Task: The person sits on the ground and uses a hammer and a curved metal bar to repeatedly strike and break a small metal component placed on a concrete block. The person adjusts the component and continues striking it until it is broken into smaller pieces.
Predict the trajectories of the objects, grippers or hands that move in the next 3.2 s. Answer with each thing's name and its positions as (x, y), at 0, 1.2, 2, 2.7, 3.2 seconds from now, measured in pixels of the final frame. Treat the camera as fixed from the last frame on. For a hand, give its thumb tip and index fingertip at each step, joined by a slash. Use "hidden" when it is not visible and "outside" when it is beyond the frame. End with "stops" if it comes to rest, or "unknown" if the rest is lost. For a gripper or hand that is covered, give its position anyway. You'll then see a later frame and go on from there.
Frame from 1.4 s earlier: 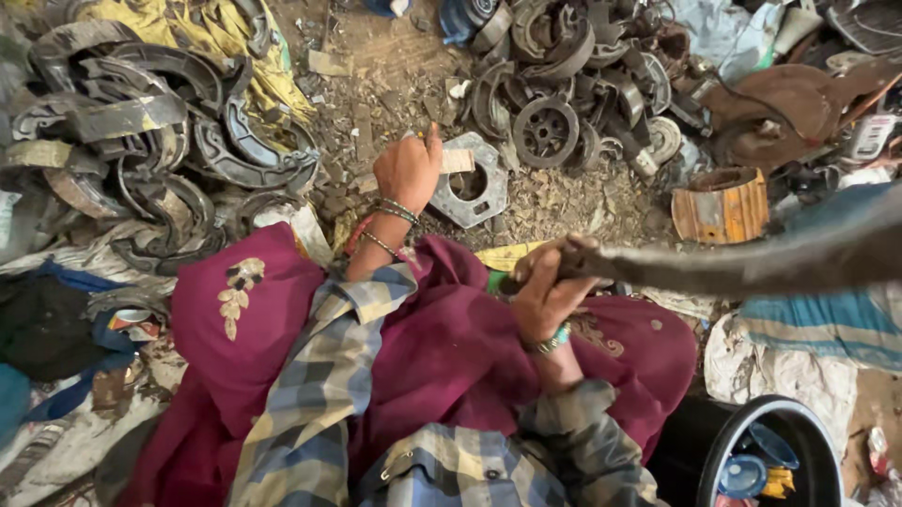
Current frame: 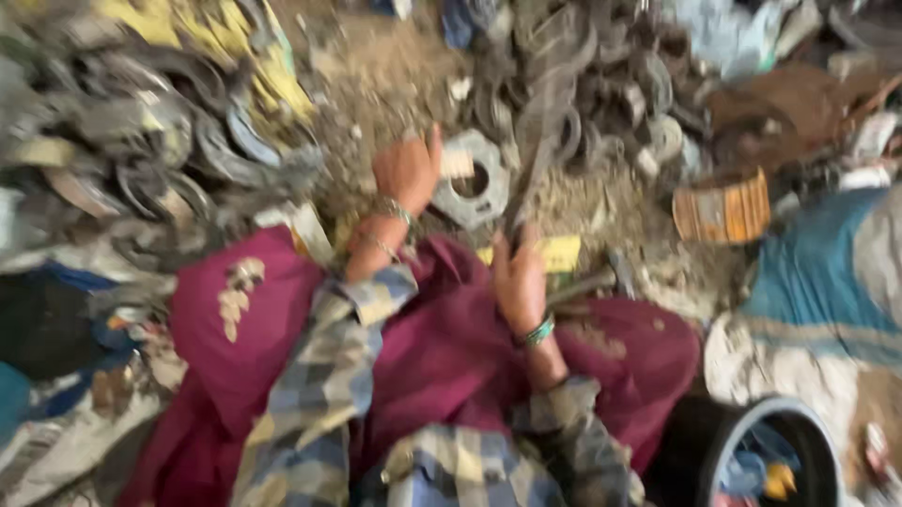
long curved metal bar: (541, 138) (634, 139) (722, 289) (482, 157) (484, 167)
left hand: (443, 131)/(424, 160) (427, 116)/(412, 154) (431, 123)/(420, 157) stops
right hand: (505, 240)/(520, 230) (534, 227)/(551, 214) (532, 243)/(546, 232) (487, 235)/(502, 215) (496, 234)/(507, 226)

